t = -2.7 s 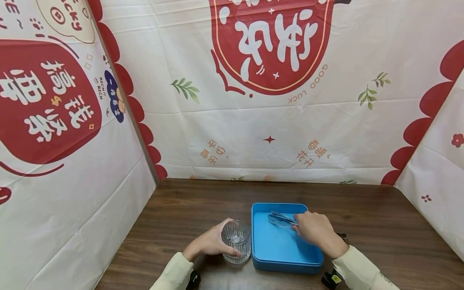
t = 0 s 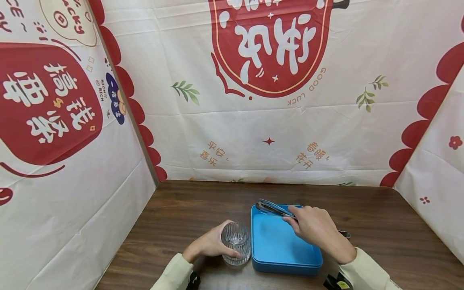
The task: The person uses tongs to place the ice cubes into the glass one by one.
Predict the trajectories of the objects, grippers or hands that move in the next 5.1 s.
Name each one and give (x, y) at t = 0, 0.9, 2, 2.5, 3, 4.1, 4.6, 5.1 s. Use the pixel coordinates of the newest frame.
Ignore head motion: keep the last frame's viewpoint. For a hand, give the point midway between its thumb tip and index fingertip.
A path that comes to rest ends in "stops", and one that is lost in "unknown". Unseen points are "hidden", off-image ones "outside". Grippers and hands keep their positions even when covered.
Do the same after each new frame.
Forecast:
metal tongs: (279, 211) (267, 213) (256, 225) (260, 224) (280, 216) (337, 213) (353, 217) (358, 221)
clear ice cube: (261, 206) (246, 208) hidden hidden hidden hidden hidden hidden
right hand: (296, 221) (285, 224) (272, 234) (273, 229) (291, 223) (347, 216) (367, 219) (370, 224)

